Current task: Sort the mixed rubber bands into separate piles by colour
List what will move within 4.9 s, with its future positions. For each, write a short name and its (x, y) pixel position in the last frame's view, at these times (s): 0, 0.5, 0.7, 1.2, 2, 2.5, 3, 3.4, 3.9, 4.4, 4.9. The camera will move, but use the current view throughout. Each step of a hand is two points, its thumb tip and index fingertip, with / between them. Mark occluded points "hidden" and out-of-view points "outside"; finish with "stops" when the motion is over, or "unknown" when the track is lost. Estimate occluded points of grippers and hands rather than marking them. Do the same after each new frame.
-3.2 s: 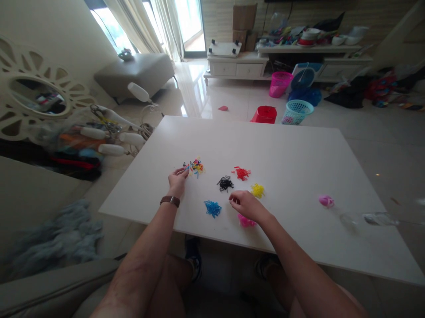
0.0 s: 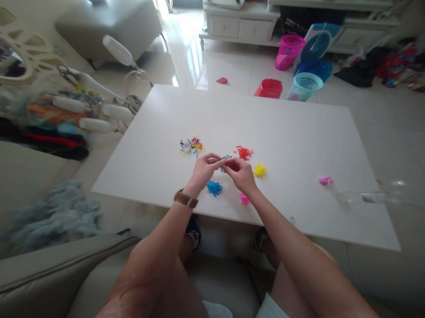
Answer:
blue rubber band: hidden hidden hidden hidden hidden (208, 160) (210, 183) hidden hidden hidden hidden
left hand: (228, 161)/(222, 162) (219, 155)/(216, 159) (212, 153)/(211, 156) (198, 159)/(199, 160) (195, 154)/(195, 155) (209, 160)/(208, 162) (212, 188)/(209, 185) (198, 160)/(199, 158) (197, 155)/(198, 152) (197, 155)/(196, 152) (199, 154)/(201, 154)
right hand: (222, 166)/(223, 165) (231, 164)/(230, 165) (228, 164)/(227, 166) (229, 159)/(230, 161) (248, 162)/(246, 164) (247, 164)/(245, 167) (244, 166)/(242, 168) stops

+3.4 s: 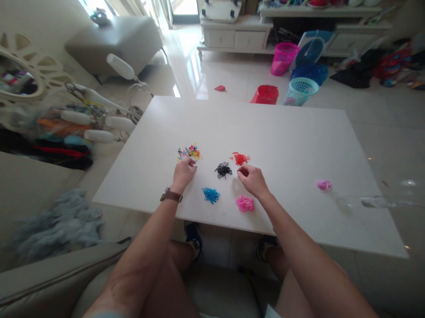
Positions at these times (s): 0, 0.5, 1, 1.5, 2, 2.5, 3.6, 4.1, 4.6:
yellow rubber band: hidden hidden (205, 161) (205, 161) (207, 164) (240, 179) (259, 172) (258, 170) hidden
left hand: (195, 168)/(197, 165) (194, 162)/(196, 160) (194, 162)/(194, 160) (197, 162)/(199, 161) (204, 165)/(206, 166) (234, 178)/(233, 178) (222, 171)/(222, 171) (222, 174)/(221, 170) (211, 184)/(213, 178)
right hand: (239, 173)/(238, 176) (241, 173)/(239, 176) (240, 174)/(238, 176) (238, 174)/(237, 177) (245, 171)/(243, 173) (235, 177)/(232, 173) (260, 172)/(258, 171) (259, 170)/(257, 169) (257, 171)/(254, 171)

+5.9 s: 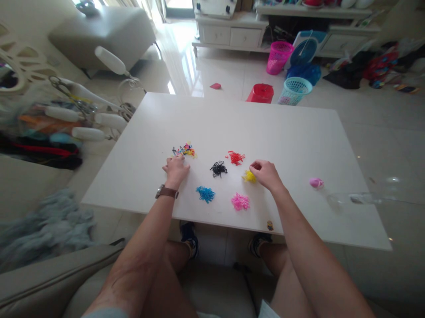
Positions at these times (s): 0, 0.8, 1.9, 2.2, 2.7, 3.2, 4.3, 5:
blue rubber band: hidden hidden (180, 173) (180, 173) (180, 173) (180, 173) (180, 173) (189, 176)
blue rubber band: hidden hidden (222, 169) (225, 171) (227, 173) (216, 192) hidden hidden
yellow rubber band: hidden hidden hidden hidden hidden hidden (222, 173) (252, 170)
left hand: (187, 165)/(186, 161) (186, 155)/(185, 154) (222, 166)/(222, 165) (227, 171)/(226, 169) (229, 173)/(227, 171) (217, 165)/(214, 165) (225, 173)/(223, 170) (192, 165)/(195, 161)
right hand: (251, 168)/(249, 170) (251, 169)/(248, 171) (226, 175)/(228, 175) (226, 174)/(225, 176) (229, 174)/(228, 176) (220, 192)/(217, 194) (223, 175)/(222, 175) (253, 168)/(253, 169)

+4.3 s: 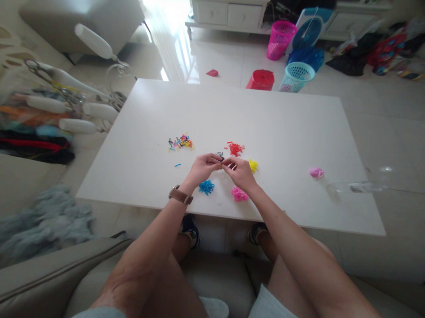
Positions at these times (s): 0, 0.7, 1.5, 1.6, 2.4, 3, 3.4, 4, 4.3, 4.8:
blue rubber band: (177, 165) (187, 168) (197, 172) (199, 181) hidden hidden hidden hidden hidden hidden
yellow rubber band: (222, 164) (252, 161) hidden hidden hidden hidden hidden hidden hidden hidden
blue rubber band: hidden hidden hidden hidden hidden (172, 151) (204, 145) (226, 162) stops
yellow rubber band: hidden hidden hidden hidden hidden hidden hidden (229, 165) (256, 151) (254, 161)
left hand: (224, 165)/(223, 162) (190, 157)/(192, 153) (196, 175)/(194, 175) (199, 181)/(198, 179) (175, 152)/(173, 148) (170, 152)/(170, 149) (204, 147)/(198, 144) (231, 166)/(225, 157) (225, 165)/(222, 156) (223, 164)/(221, 157)
right hand: (223, 166)/(221, 166) (253, 159)/(253, 160) (254, 160)/(253, 160) (253, 160)/(252, 161) (252, 160)/(252, 161) (253, 160)/(252, 161) (250, 158)/(248, 160) (230, 164)/(230, 166) (257, 152)/(255, 152) (256, 162)/(254, 162)

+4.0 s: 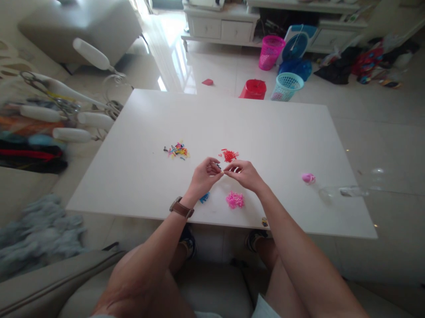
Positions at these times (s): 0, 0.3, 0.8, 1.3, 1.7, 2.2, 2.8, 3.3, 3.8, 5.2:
blue rubber band: (220, 170) (219, 169) (219, 170) (221, 173) (221, 173) (202, 190) hidden hidden hidden hidden
yellow rubber band: (223, 172) (249, 158) (248, 168) hidden hidden hidden hidden hidden hidden hidden
pink rubber band: hidden hidden hidden hidden hidden hidden hidden hidden (208, 159) (244, 201)
left hand: (225, 173)/(219, 165) (219, 172)/(216, 164) (217, 171)/(215, 165) (221, 174)/(218, 168) (221, 174)/(218, 169) (193, 171)/(194, 170) (175, 162)/(174, 158) (174, 159)/(174, 158) (210, 158)/(203, 158) (231, 184)/(223, 182)
right hand: (224, 172)/(224, 174) (250, 159)/(249, 159) (250, 168)/(249, 168) (236, 170)/(232, 167) (225, 172)/(224, 175) (206, 190)/(202, 194) (211, 194)/(206, 192) (220, 192)/(217, 193) (233, 178)/(231, 178) (248, 204)/(244, 205)

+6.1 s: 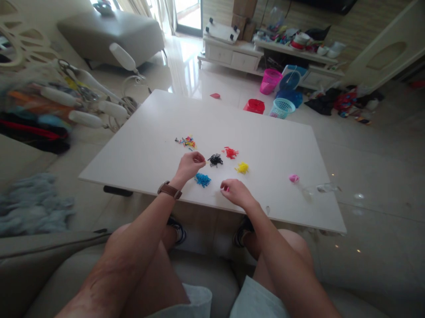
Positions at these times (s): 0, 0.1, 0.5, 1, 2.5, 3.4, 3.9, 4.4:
yellow rubber band: (205, 163) (204, 163) (206, 161) (207, 162) (214, 167) (214, 169) (210, 168) (218, 171)
left hand: (206, 164)/(204, 163) (205, 162)/(204, 161) (208, 161)/(206, 160) (210, 163)/(207, 161) (214, 169)/(213, 166) (214, 171)/(214, 170) (212, 170)/(211, 169) (218, 171)/(218, 168)
right hand: (223, 191)/(220, 192) (211, 202)/(209, 203) (197, 219)/(197, 219) (190, 221)/(191, 222) (191, 224)/(187, 223) (196, 222)/(191, 224) (199, 208)/(197, 209) (218, 171)/(217, 172)

